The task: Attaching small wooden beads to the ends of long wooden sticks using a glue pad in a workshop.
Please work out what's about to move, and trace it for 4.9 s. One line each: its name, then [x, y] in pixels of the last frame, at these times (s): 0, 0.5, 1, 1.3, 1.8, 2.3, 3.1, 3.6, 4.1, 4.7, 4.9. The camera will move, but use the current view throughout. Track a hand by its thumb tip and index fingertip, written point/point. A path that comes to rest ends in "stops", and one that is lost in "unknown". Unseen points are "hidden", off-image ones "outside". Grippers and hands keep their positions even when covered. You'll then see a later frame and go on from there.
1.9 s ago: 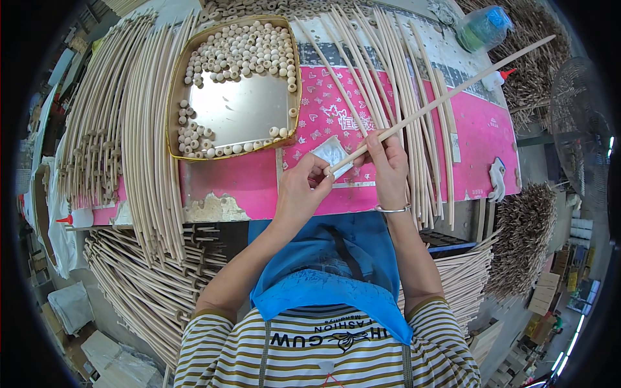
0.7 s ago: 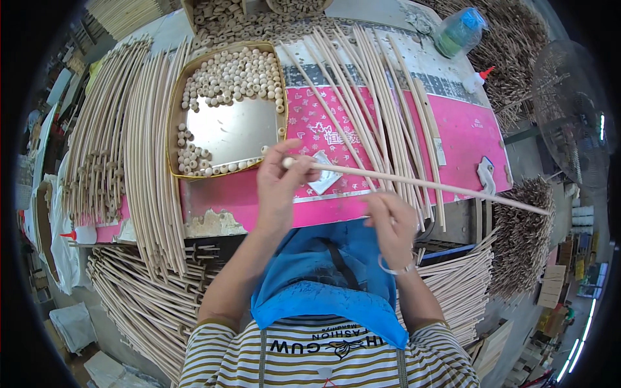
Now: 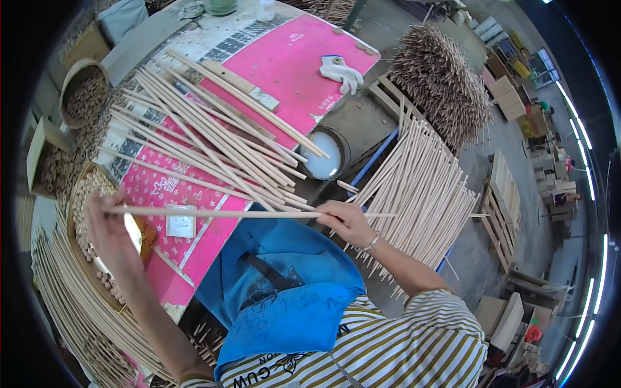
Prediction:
long wooden stick: [254, 214] [432, 164] hidden hidden hidden hidden hidden hidden hidden hidden hidden
long wooden stick: hidden hidden hidden [207, 98] [167, 94] [142, 110] [154, 119] [174, 100] [171, 115] [212, 101] [236, 134]
small round wooden bead: hidden hidden hidden hidden [101, 230] [175, 241] [179, 233] [181, 233] [185, 235] [185, 234] [167, 226]
left hand: [94, 206]/[98, 184] [184, 220]/[181, 197] [161, 258]/[160, 239] [107, 261]/[103, 251] [105, 233]/[101, 230] [182, 244]/[174, 237] [182, 237]/[177, 227] [182, 236]/[179, 226] [186, 238]/[183, 227] [185, 236]/[181, 228] [172, 229]/[164, 218]
right hand: [321, 216]/[319, 211] [416, 199]/[420, 197] [260, 158]/[265, 151] [270, 146]/[271, 141] [169, 191]/[172, 190] [156, 199]/[158, 194] [166, 189]/[174, 192] [170, 172]/[173, 178] [171, 179]/[177, 185] [180, 189]/[184, 190] [186, 185]/[188, 186]

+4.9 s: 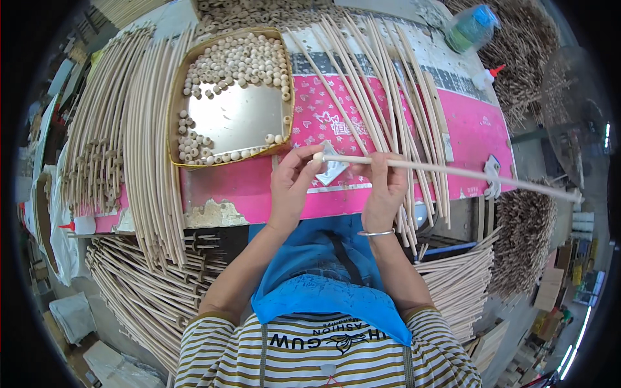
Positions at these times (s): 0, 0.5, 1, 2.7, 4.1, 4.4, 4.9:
long wooden stick: [448, 170] [394, 203] [371, 212] hidden hidden hidden hidden
long wooden stick: hidden hidden hidden [416, 120] [366, 144] [366, 138] [373, 102]
small round wooden bead: [318, 157] [289, 132] [282, 119] hidden hidden hidden hidden
left hand: [321, 165]/[321, 149] [306, 140]/[301, 117] [279, 111]/[298, 106] [320, 207]/[310, 154] [326, 238]/[292, 148] [334, 239]/[322, 158] [288, 173]/[277, 117]
right hand: [378, 154]/[374, 155] [418, 228]/[430, 210] [402, 249]/[403, 243] [424, 175]/[426, 172] [355, 174]/[346, 185] [349, 169]/[340, 175] [352, 172]/[347, 177]

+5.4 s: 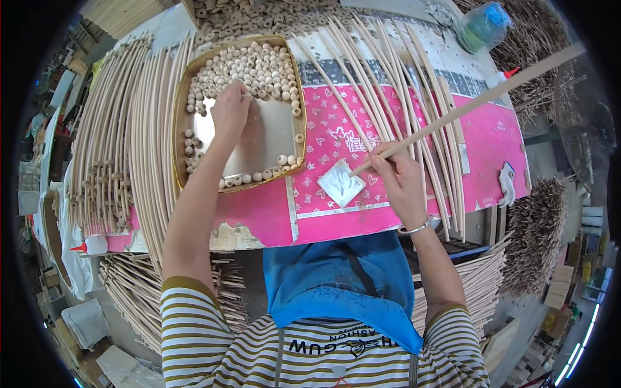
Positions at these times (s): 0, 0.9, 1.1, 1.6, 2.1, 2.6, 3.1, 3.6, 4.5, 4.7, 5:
long wooden stick: [466, 109] [344, 92] [400, 92] [457, 127] [463, 135] [466, 184] [444, 268] [412, 280] [479, 321] hidden hidden
small round wooden bead: [244, 94] [323, 190] [320, 187] [330, 190] [329, 197] [313, 190] [361, 144] [403, 118] hidden hidden hidden
left hand: [247, 97]/[242, 95] [325, 195]/[324, 186] [321, 190]/[322, 181] [323, 192]/[331, 183] [323, 200]/[331, 192] [320, 193]/[322, 178] [373, 151]/[380, 124] [416, 103]/[422, 86] [417, 253]/[422, 233] [394, 262]/[400, 244] [363, 247]/[370, 227]
right hand: [375, 158]/[373, 156] [337, 168]/[340, 164] [357, 162]/[358, 163] [391, 157]/[380, 160] [385, 172]/[375, 172] [378, 193]/[371, 192] [448, 290]/[473, 278] [416, 307]/[411, 299] [458, 323]/[460, 324] [473, 270]/[477, 263] [433, 201]/[437, 199]

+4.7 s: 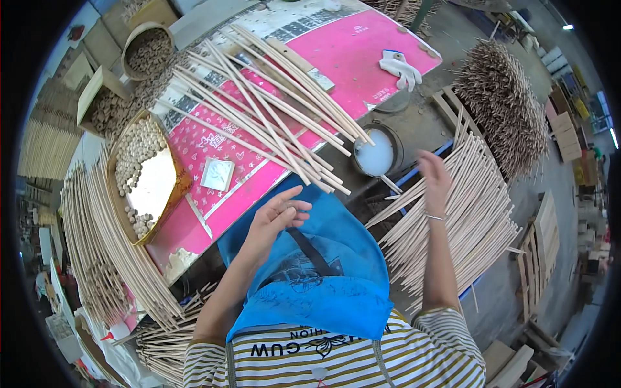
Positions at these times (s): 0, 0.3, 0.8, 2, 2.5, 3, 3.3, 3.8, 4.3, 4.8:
long wooden stick: hidden [265, 95] [254, 79] [230, 72] [238, 72] [228, 83] [226, 88] [224, 90] [225, 80] [244, 94]
small round wooden bead: hidden hidden [177, 186] [177, 186] [182, 187] [184, 177] [193, 179] stops
left hand: [294, 207]/[300, 188] [251, 210]/[257, 191] [211, 203]/[196, 185] [239, 194]/[201, 171] [183, 188]/[181, 182] [189, 180]/[185, 168] [199, 182]/[192, 173] [202, 184]/[195, 179] [204, 187]/[196, 182] [201, 186]/[191, 178]
right hand: [427, 167]/[426, 158] [306, 133]/[311, 129] [262, 114]/[264, 114] [220, 139]/[224, 142] [221, 114]/[222, 126] [216, 110]/[215, 123] [213, 114]/[212, 127] [214, 120]/[214, 132] [209, 125]/[212, 136] [218, 131]/[218, 141]

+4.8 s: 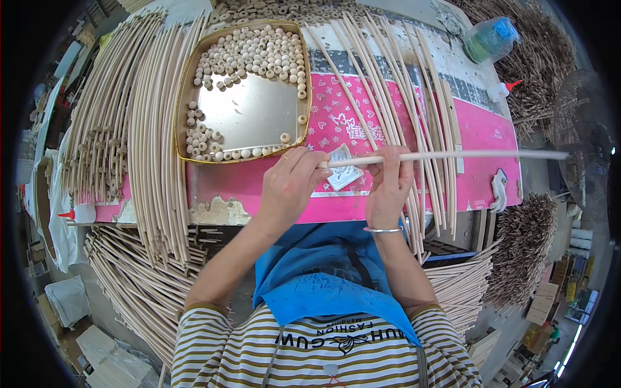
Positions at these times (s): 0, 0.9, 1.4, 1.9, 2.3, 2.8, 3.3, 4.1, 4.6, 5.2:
long wooden stick: [446, 154] [394, 209] [419, 234] hidden hidden hidden hidden hidden hidden hidden
long wooden stick: hidden hidden hidden hidden [428, 127] [461, 110] [408, 83] [369, 88] [430, 100] [424, 111]
small round wooden bead: [322, 165] [281, 112] hidden hidden hidden hidden hidden hidden hidden hidden
small round wooden bead: hidden hidden hidden hidden hidden [264, 75] [271, 74] [326, 178] [328, 173] [336, 176]
left hand: [325, 173]/[322, 157] [276, 111]/[285, 97] [426, 139]/[418, 106] [372, 182]/[378, 168] [332, 197]/[341, 182] [268, 79]/[264, 69] [279, 81]/[274, 77] [324, 184]/[325, 173] [328, 177]/[331, 164] [334, 182]/[338, 170]
right hand: [394, 150]/[381, 154] [427, 251]/[431, 242] [420, 287]/[422, 281] [451, 289]/[459, 289] [420, 191]/[424, 189] [391, 154]/[392, 154] [351, 133]/[353, 134] [340, 144]/[344, 146] [387, 130]/[378, 138] [388, 132]/[377, 141]

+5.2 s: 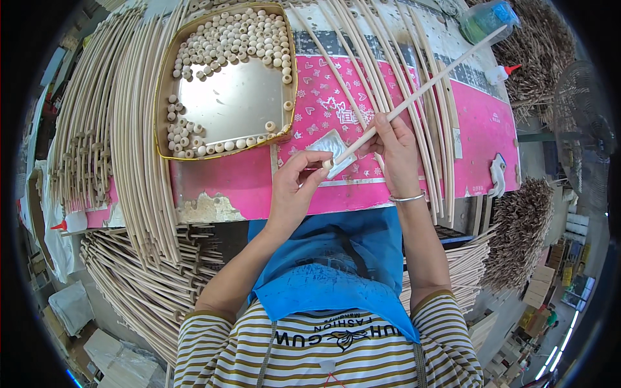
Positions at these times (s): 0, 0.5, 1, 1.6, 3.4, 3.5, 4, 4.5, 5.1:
long wooden stick: [420, 92] [425, 91] [473, 183] [444, 263] [445, 291] [450, 293] hidden hidden hidden
small round wooden bead: [327, 164] [328, 168] [334, 140] [375, 79] hidden hidden hidden hidden hidden
left hand: [324, 170]/[328, 157] [327, 172]/[331, 160] [348, 143]/[343, 122] [381, 70]/[385, 66] [349, 144]/[357, 126] [332, 143]/[346, 124] [258, 148]/[270, 139] [241, 78]/[243, 66] [274, 83]/[279, 76]
right hand: [382, 115]/[370, 124] [378, 119]/[369, 128] [399, 151]/[391, 151] [428, 276]/[432, 271] [412, 287]/[418, 286] [421, 284]/[429, 283] [406, 179]/[413, 175] [391, 186]/[404, 181] [431, 171]/[430, 169]

